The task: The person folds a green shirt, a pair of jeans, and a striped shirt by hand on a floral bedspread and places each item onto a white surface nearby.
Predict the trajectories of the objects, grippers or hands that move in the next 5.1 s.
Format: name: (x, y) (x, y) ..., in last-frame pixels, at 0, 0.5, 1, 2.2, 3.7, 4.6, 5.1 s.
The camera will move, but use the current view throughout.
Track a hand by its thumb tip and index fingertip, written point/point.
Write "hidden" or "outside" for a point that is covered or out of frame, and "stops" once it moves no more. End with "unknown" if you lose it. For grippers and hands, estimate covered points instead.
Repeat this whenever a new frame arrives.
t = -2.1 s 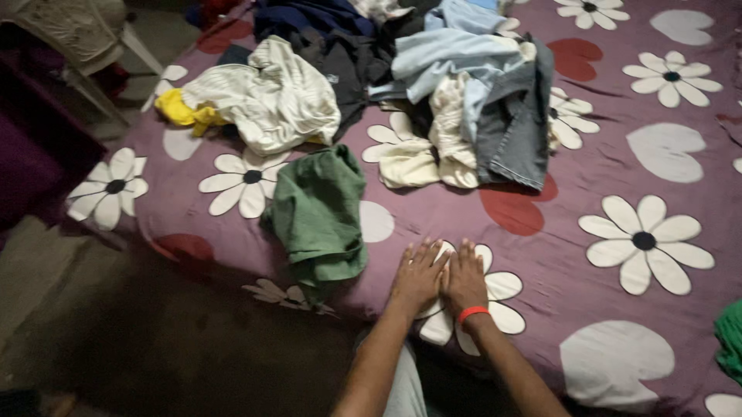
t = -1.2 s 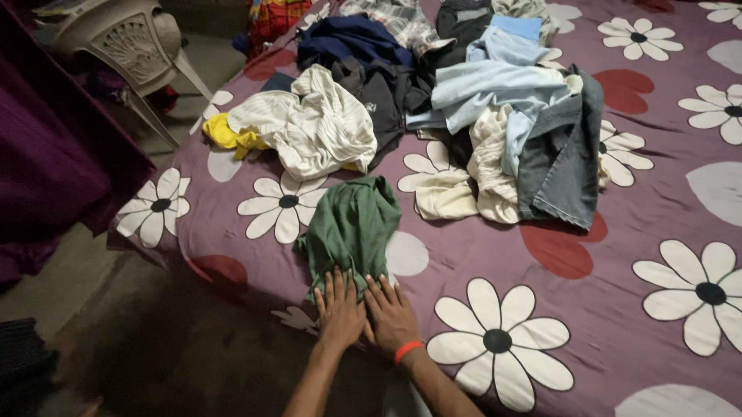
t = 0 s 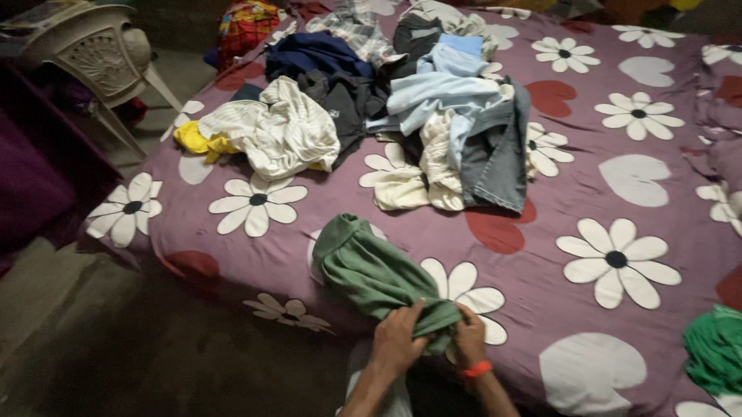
olive green shirt: (380, 278) (510, 322) (516, 325) (494, 348) (517, 335) (475, 340) (512, 335)
left hand: (426, 339)/(421, 300) (432, 337)/(434, 299) (439, 312)/(447, 293) (452, 276)/(454, 280) (447, 293)/(454, 234) (439, 276)/(444, 252) (395, 248)/(410, 236)
right hand: (453, 313)/(450, 301) (636, 364)/(648, 353) (478, 369)/(508, 351) (535, 398)/(564, 363) (646, 282)/(647, 267) (543, 341)/(540, 319) (677, 334)/(671, 316)

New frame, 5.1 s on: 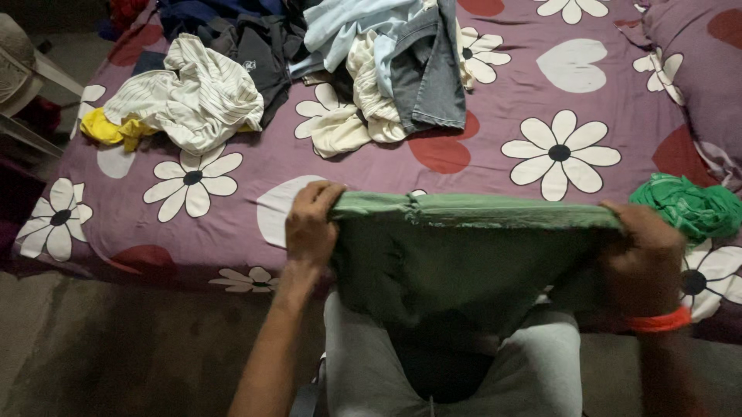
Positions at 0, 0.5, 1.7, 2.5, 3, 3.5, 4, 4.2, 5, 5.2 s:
olive green shirt: (458, 261) (476, 197) (431, 191) (419, 242) (422, 203) (421, 182) stops
left hand: (331, 200)/(342, 184) (289, 112)/(295, 108) (291, 208)/(292, 202) (261, 301)/(272, 284) (258, 192)/(259, 185) (279, 153)/(271, 152) (390, 185)/(385, 158) (391, 190)/(384, 165) (389, 186)/(379, 160) (389, 184)/(380, 158)
right hand: (609, 224)/(603, 208) (662, 99)/(647, 91) (599, 242)/(593, 225) (575, 346)/(557, 330) (589, 181)/(575, 166) (537, 127)/(537, 121) (389, 191)/(386, 161) (391, 198)/(391, 169) (476, 168)/(500, 154) (439, 169)/(460, 148)

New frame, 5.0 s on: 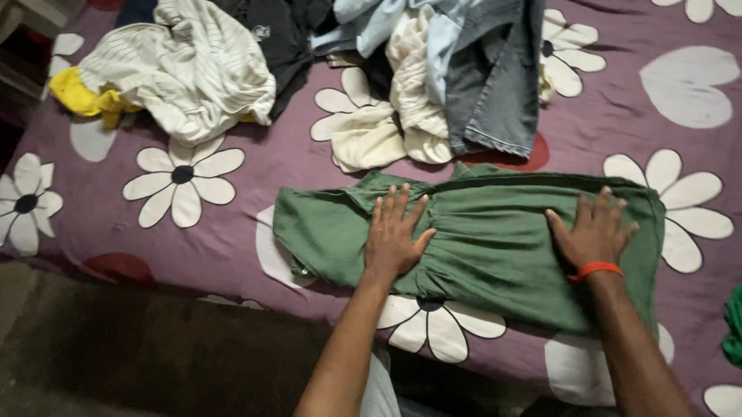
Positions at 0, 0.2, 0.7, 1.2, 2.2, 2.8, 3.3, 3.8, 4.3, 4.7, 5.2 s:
olive green shirt: (478, 243) (478, 243) (478, 243) (479, 246) (509, 249) (507, 248) (507, 248) (508, 251) (515, 253) (544, 254) (546, 248)
left hand: (433, 231)/(425, 195) (434, 229)/(426, 193) (436, 226)/(425, 189) (303, 228)/(272, 220) (444, 264)/(425, 231) (447, 253)/(435, 210) (448, 249)/(419, 202) (372, 248)/(349, 232) (391, 238)/(384, 221) (538, 275)/(538, 249) (493, 250)/(481, 212)
right hand: (548, 214)/(583, 196) (501, 214)/(534, 189) (460, 225)/(489, 203) (462, 224)/(489, 204) (458, 225)/(486, 205) (458, 227)/(486, 206) (459, 227)/(486, 207) (459, 226)/(486, 207) (456, 228)/(483, 208) (532, 265)/(531, 246) (499, 234)/(476, 219)

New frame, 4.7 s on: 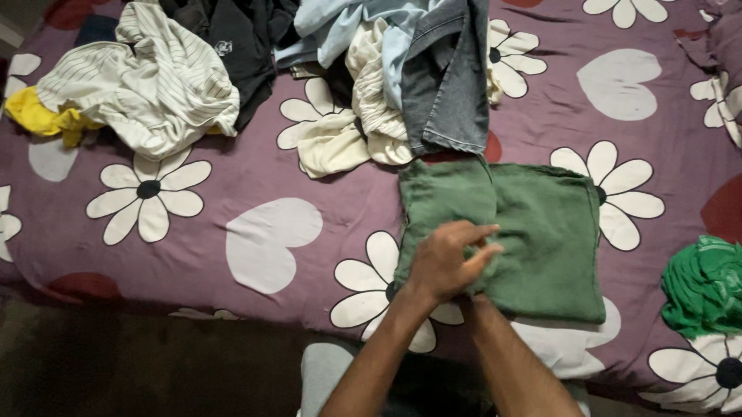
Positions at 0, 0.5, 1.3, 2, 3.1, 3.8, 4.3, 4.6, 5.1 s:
olive green shirt: (501, 237) (505, 234) (500, 236) (470, 240) (428, 239) (432, 239) (436, 255) (447, 237) (480, 163)
left hand: (494, 254)/(493, 231) (456, 239)/(443, 205) (453, 237)/(439, 205) (434, 227)/(420, 200) (438, 253)/(431, 213) (418, 232)/(394, 199) (408, 258)/(401, 250) (407, 226)/(408, 212) (432, 215)/(415, 172)
right hand: (492, 249)/(488, 231) (462, 226)/(441, 214) (453, 250)/(468, 233) (444, 246)/(429, 234) (441, 242)/(456, 213) (450, 232)/(484, 212) (461, 256)/(464, 242) (482, 237)/(481, 219) (526, 205)/(526, 200)

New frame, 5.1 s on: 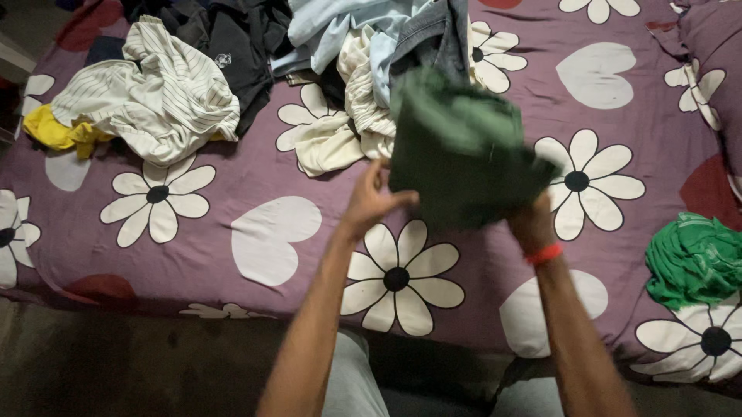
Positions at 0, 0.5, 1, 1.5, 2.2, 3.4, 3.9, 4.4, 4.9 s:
olive green shirt: (464, 151) (452, 245) (444, 241) (450, 239) (439, 238) (443, 251) (445, 242) (530, 154) outside
left hand: (420, 198)/(403, 160) (416, 253)/(405, 241) (410, 234)/(386, 209) (412, 209)/(411, 223) (440, 229)/(444, 198) (418, 240)/(395, 215) (413, 216)/(422, 225) (484, 109)/(483, 129) outside
right hand: (511, 190)/(510, 185) (485, 287)/(496, 234) (492, 275)/(492, 243) (490, 232)/(491, 232) (460, 221)/(475, 203) (463, 244)/(496, 228) (480, 231)/(469, 224) (605, 134)/(578, 127) outside

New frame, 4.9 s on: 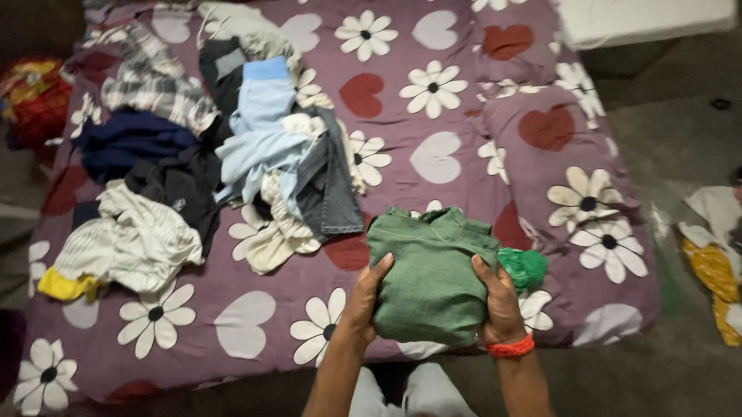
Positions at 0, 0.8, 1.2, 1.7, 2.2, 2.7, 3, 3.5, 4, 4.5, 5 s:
olive green shirt: (432, 276) (470, 299) (554, 303) outside outside outside outside outside outside outside outside
left hand: (388, 257)/(402, 252) (414, 267)/(433, 259) (480, 268)/(488, 260) (734, 302)/(668, 277) outside outside outside outside outside outside outside
right hand: (478, 258)/(467, 245) (543, 295)/(531, 279) (651, 298)/(633, 275) outside outside outside outside outside outside outside outside

